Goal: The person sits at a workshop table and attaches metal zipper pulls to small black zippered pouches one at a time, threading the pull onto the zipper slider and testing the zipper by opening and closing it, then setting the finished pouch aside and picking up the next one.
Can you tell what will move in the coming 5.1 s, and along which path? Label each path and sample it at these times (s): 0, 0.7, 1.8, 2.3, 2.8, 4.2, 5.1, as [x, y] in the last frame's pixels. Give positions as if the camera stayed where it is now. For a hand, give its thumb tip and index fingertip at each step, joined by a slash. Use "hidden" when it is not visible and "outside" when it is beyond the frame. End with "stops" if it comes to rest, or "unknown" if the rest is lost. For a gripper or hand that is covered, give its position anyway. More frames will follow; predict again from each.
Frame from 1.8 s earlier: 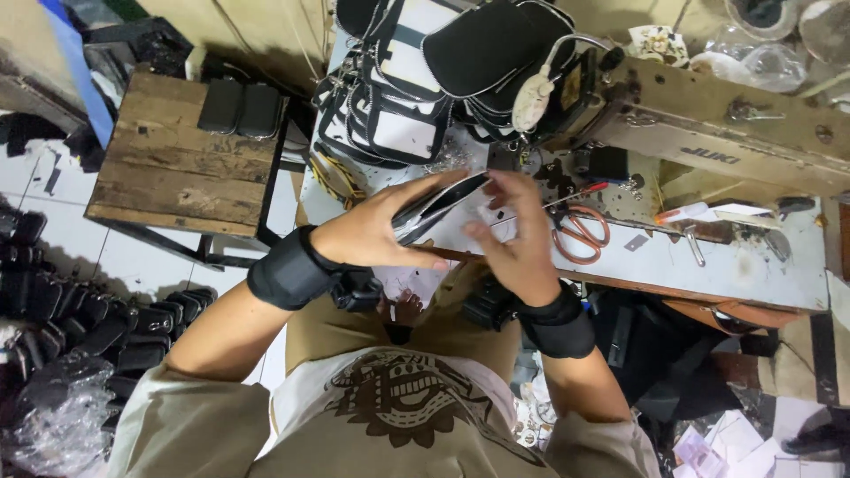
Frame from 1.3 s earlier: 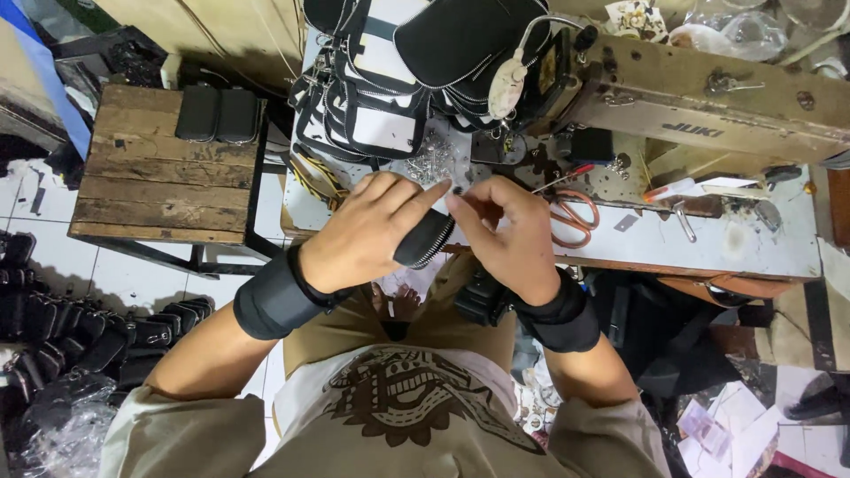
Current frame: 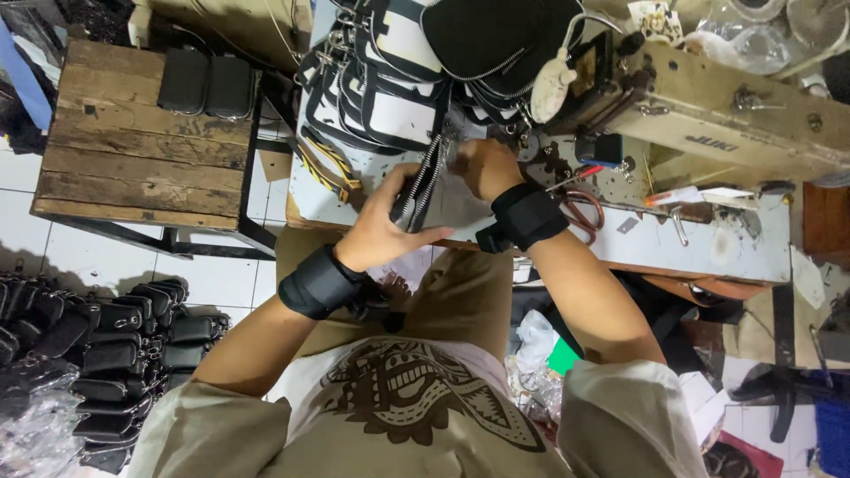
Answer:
black zippered pouch: [420, 190] [425, 188] [429, 190] [437, 209] [427, 218] [427, 225] [430, 215]
left hand: [452, 230]/[426, 165] [461, 220]/[433, 160] [456, 179]/[446, 187] [464, 190]/[460, 183] [453, 185]/[453, 181] [453, 193]/[457, 185] [442, 188]/[441, 191]
right hand: [462, 166]/[460, 171] [459, 175]/[458, 167] [472, 182]/[469, 183] [476, 193]/[474, 183] [481, 187]/[475, 175] [461, 180]/[455, 169] [475, 188]/[469, 188]

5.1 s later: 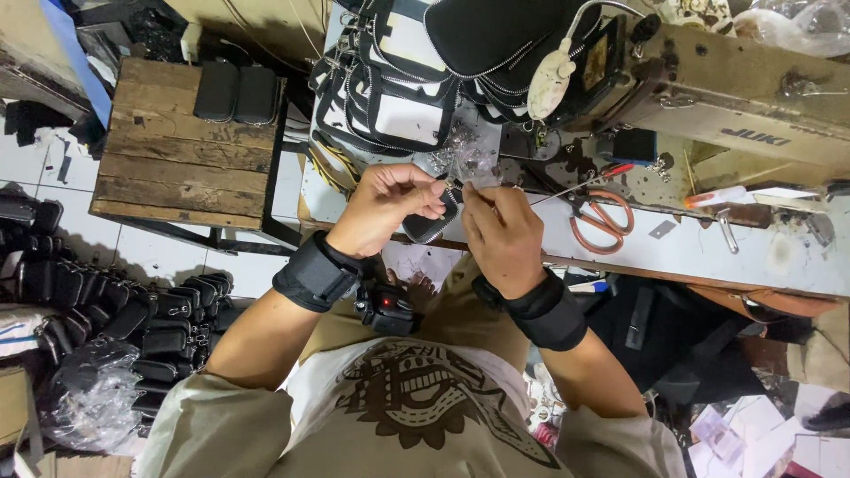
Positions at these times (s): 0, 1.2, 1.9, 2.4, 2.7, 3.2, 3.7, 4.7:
black zippered pouch: [430, 218] [448, 233] [447, 234] [447, 236] [446, 236] [415, 228] [404, 227] [416, 239]
red-handled screwdriver: [582, 185] [582, 185] [582, 185] [582, 185] [582, 185] [582, 185] [610, 209] [595, 224]
metal zipper pull: [456, 186] [447, 201] [448, 202] [442, 202] [444, 203] [438, 191] [435, 190] [456, 212]
left hand: [443, 190]/[444, 193] [446, 190]/[450, 199] [445, 194]/[449, 201] [443, 189]/[446, 200] [448, 197]/[448, 204] [432, 187]/[437, 195] [428, 179]/[428, 196] [451, 202]/[451, 220]
right hand: [477, 191]/[470, 191] [458, 200]/[457, 212] [451, 203]/[453, 208] [447, 208]/[451, 205] [448, 204]/[449, 203] [513, 209]/[505, 207] [529, 187]/[513, 189] [456, 216]/[489, 226]

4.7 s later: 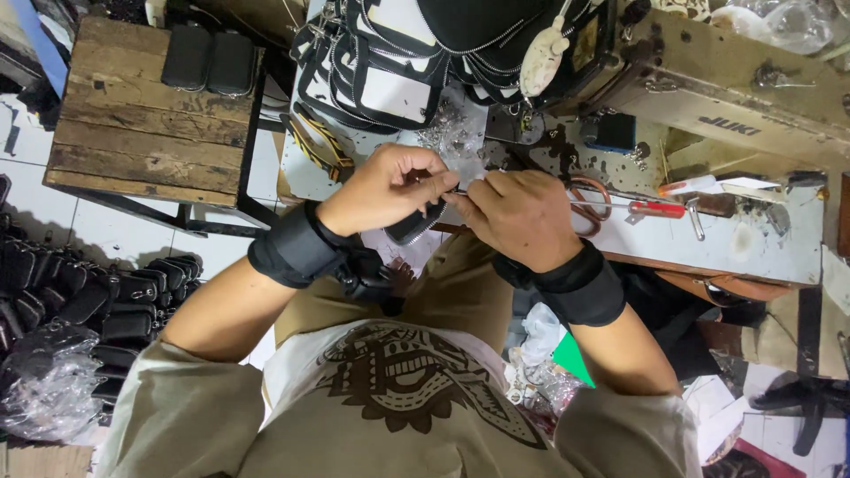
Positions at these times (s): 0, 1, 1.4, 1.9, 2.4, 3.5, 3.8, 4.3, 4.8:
black zippered pouch: [414, 216] [430, 185] [432, 175] [430, 184] [430, 198] [418, 195] [412, 182] stops
red-handled screwdriver: [591, 203] [548, 232] [561, 230] [558, 228] [548, 223] [533, 224] [527, 230] stops
metal zipper pull: [454, 191] [431, 244] [435, 243] [435, 241] [435, 263] [426, 249] [420, 249] [421, 246] [423, 240]
left hand: [451, 180]/[450, 198] [440, 115]/[457, 150] [447, 194]/[410, 144] [447, 188]/[437, 129] [438, 256]/[433, 144] [433, 205]/[426, 145] [430, 198]/[417, 118] [431, 205]/[410, 108] [433, 226]/[418, 119]
right hand: [454, 195]/[486, 206] [431, 239]/[458, 242] [439, 223]/[467, 234] [433, 220]/[465, 229] [434, 226]/[464, 232] [421, 229]/[455, 233] [418, 243]/[446, 243] stops

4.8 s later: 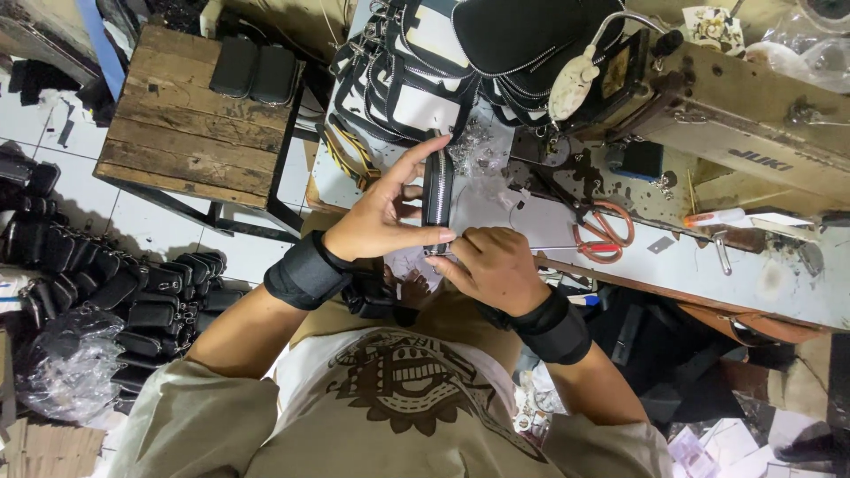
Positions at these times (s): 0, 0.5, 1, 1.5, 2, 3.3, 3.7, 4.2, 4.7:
black zippered pouch: [437, 197] [440, 196] [440, 200] [435, 202] [435, 203] [449, 190] [448, 203] stops
red-handled screwdriver: [542, 248] [539, 248] [536, 250] [537, 247] [537, 247] [540, 245] [538, 251] [554, 252] [573, 243]
left hand: [453, 239]/[446, 135] [454, 237]/[451, 134] [450, 216]/[446, 138] [446, 227]/[437, 140] [443, 220]/[435, 141] [456, 237]/[461, 145] [452, 223]/[458, 145] [461, 266]/[471, 152] [468, 265]/[459, 143]
right hand: [435, 258]/[462, 256] [435, 258]/[460, 254] [433, 258]/[461, 257] [435, 261]/[464, 259] [436, 261]/[460, 257] [441, 254]/[464, 252] [442, 259]/[459, 253] [457, 244]/[478, 251] [465, 238]/[491, 244]

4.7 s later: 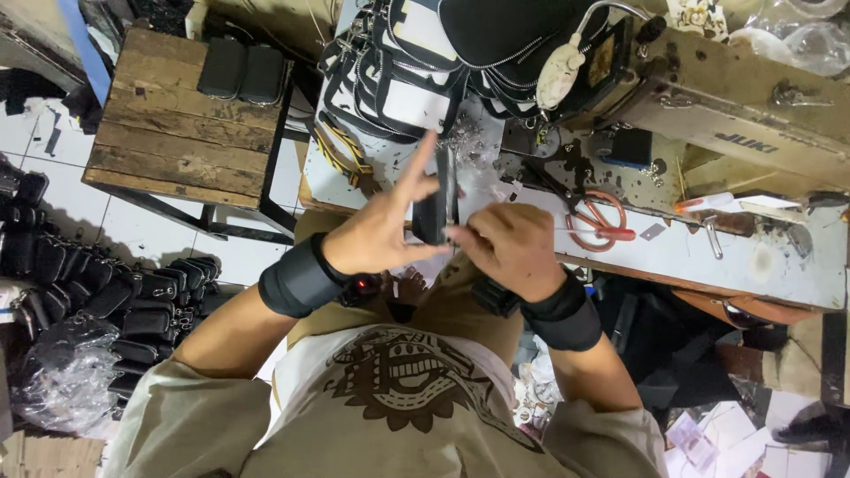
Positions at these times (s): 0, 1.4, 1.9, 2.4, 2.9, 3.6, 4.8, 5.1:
black zippered pouch: [436, 199] [436, 230] [435, 233] [442, 228] [446, 226] [445, 227] [436, 227] [421, 227]
red-handled screwdriver: [558, 230] [537, 246] [515, 241] [518, 239] [512, 236] [512, 235] [499, 232] [556, 226]
metal zipper pull: hidden [455, 194] [437, 198] stops
left hand: [455, 257]/[440, 133] [445, 196]/[442, 178] [438, 181]/[440, 194] [436, 179]/[438, 198] [437, 179]/[439, 197] [436, 183]/[439, 198] stops
right hand: [451, 229]/[478, 234] [450, 206]/[464, 208] [441, 209]/[445, 213] [441, 207]/[448, 214] [447, 208]/[452, 218] [451, 207]/[452, 218] [462, 223]/[456, 203] [470, 200]/[472, 206]

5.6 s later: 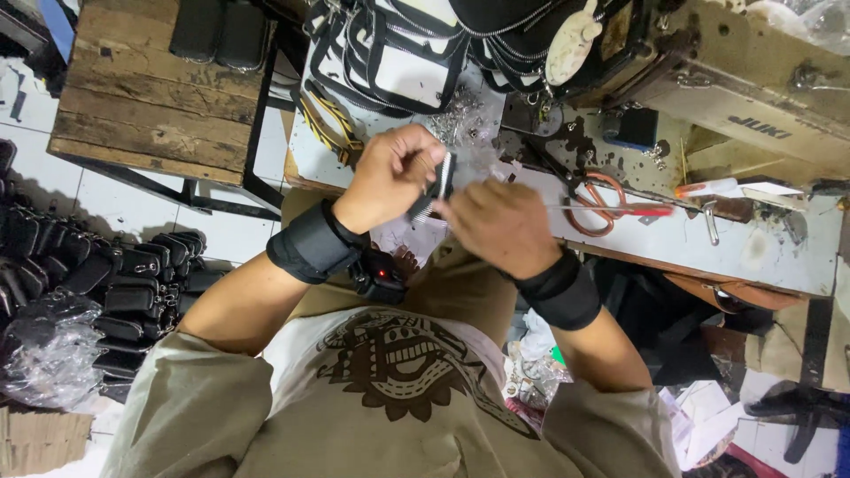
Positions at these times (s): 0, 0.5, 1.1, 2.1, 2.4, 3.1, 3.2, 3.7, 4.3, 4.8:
black zippered pouch: [432, 186] [440, 162] [436, 165] [441, 157] [435, 145] [434, 150] [434, 150] [412, 102] [431, 130] [427, 137]
red-handled screwdriver: [578, 207] [565, 227] [558, 231] [546, 217] [561, 228] [569, 223] [576, 223] [561, 233] [608, 208] [608, 208]
metal zipper pull: [443, 195] [439, 215] [434, 234] [463, 183] [460, 175] [455, 181] stops
left hand: [440, 149]/[441, 163] [448, 117]/[437, 140] [465, 140]/[456, 148] [460, 137]/[450, 149] [461, 120]/[443, 139] [472, 138]/[447, 146] [474, 136]/[449, 146] [413, 68]/[421, 103] [453, 143]/[442, 110] [448, 166]/[439, 118]
right hand: [441, 202]/[467, 212] [444, 214]/[461, 218] [439, 220]/[460, 225] [483, 179]/[477, 181] [464, 191]/[472, 194] [445, 193]/[463, 202] [441, 195]/[463, 204] [451, 206]/[436, 203] [505, 171]/[509, 179] [537, 170]/[527, 171]

